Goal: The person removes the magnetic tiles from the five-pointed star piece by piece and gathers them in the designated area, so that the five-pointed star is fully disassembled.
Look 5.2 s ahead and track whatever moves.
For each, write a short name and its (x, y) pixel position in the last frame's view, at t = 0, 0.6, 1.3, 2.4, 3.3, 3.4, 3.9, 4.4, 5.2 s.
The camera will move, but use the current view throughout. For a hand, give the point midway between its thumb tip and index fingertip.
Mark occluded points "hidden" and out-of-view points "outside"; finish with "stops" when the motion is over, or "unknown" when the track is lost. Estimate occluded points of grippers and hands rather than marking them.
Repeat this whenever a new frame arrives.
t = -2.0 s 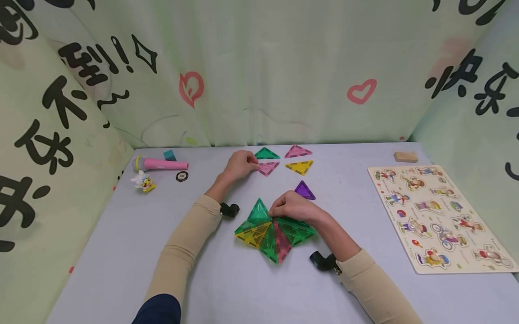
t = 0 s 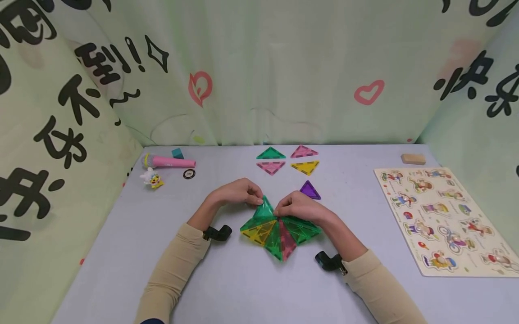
small teal-green triangular magnetic tile: (264, 209) (264, 209) (262, 197) (269, 191) stops
left hand: (269, 202) (268, 202) (265, 190) (274, 185) (269, 195) (268, 199) (283, 218) (290, 221) (290, 219)
right hand: (282, 214) (283, 217) (282, 219) (281, 218) (281, 218) (281, 217) (291, 214) (309, 215) (307, 214)

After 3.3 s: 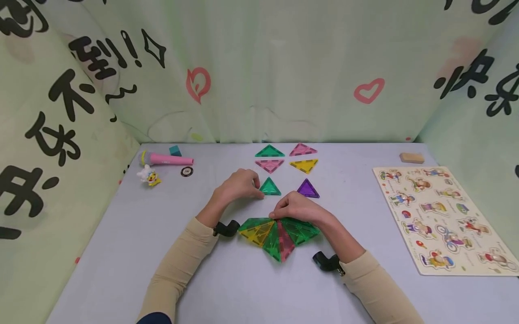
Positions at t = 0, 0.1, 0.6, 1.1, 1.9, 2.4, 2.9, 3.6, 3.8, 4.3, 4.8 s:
left hand: (268, 193) (267, 197) (282, 217) (288, 220) (289, 218) (287, 218) (288, 217) (292, 214) (292, 214) (291, 214) (293, 219)
right hand: (279, 216) (279, 216) (289, 213) (308, 214) (306, 212) (306, 209) stops

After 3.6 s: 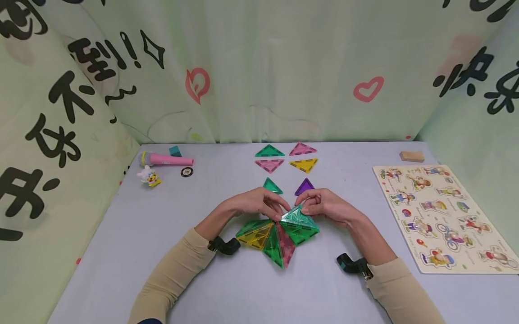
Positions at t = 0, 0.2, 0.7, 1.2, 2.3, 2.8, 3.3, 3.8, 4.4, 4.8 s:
wide teal-green triangular magnetic tile: (298, 217) (298, 216) (297, 216) (298, 216) (343, 172) (344, 169) stops
right hand: (305, 207) (305, 207) (305, 206) (305, 206) (349, 163) (349, 160) (348, 158) (353, 155) (321, 183) (308, 210)

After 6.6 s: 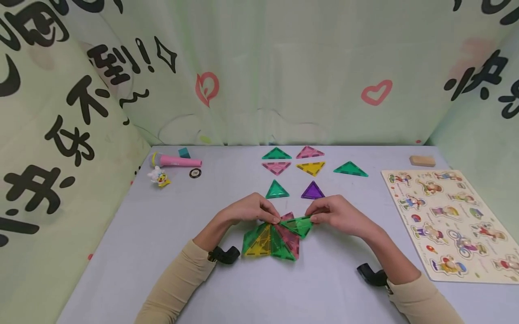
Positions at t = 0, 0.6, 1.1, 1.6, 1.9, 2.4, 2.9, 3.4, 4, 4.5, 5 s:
bright green triangular magnetic tile: (298, 226) (318, 209) (341, 187) (350, 189) (351, 189) (350, 185) (349, 186) (351, 185) (345, 184) (353, 185) (353, 185)
small pink triangular magnetic tile: (287, 220) (287, 220) (287, 220) (287, 220) (287, 220) (287, 220) (287, 220) (287, 220) (287, 220) (287, 220) (292, 233)
right hand: (314, 217) (334, 200) (358, 183) (367, 182) (367, 181) (368, 181) (366, 181) (369, 179) (352, 181) (310, 207) (300, 216)

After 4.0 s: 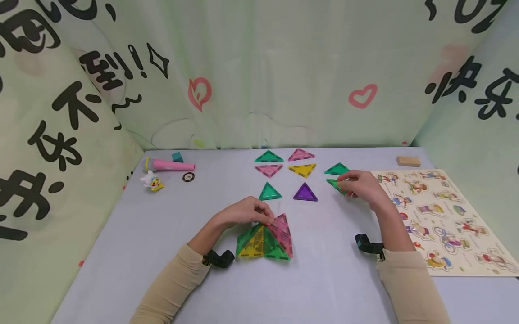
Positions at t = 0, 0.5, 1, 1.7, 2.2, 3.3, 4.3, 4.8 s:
small pink triangular magnetic tile: (281, 224) (281, 224) (283, 227) (284, 227) (285, 220) (320, 214) (327, 217) (327, 216)
right hand: (342, 181) (302, 207) (293, 217) (294, 214) (295, 208) (330, 204) (338, 210) (333, 205)

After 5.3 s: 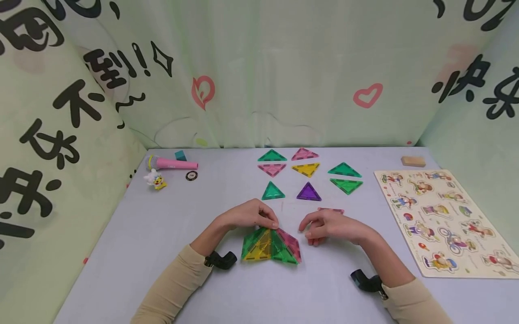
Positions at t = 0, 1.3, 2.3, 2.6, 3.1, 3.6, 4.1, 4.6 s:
pink triangular magnetic tile: (292, 243) (292, 232) (289, 224) (290, 225) (277, 204) (246, 167) (238, 159) (240, 158)
left hand: (285, 225) (283, 221) (282, 220) (282, 220) (269, 203) (242, 174) (236, 163) (237, 162)
right hand: (309, 232) (301, 226) (301, 226) (306, 238) (301, 244) stops

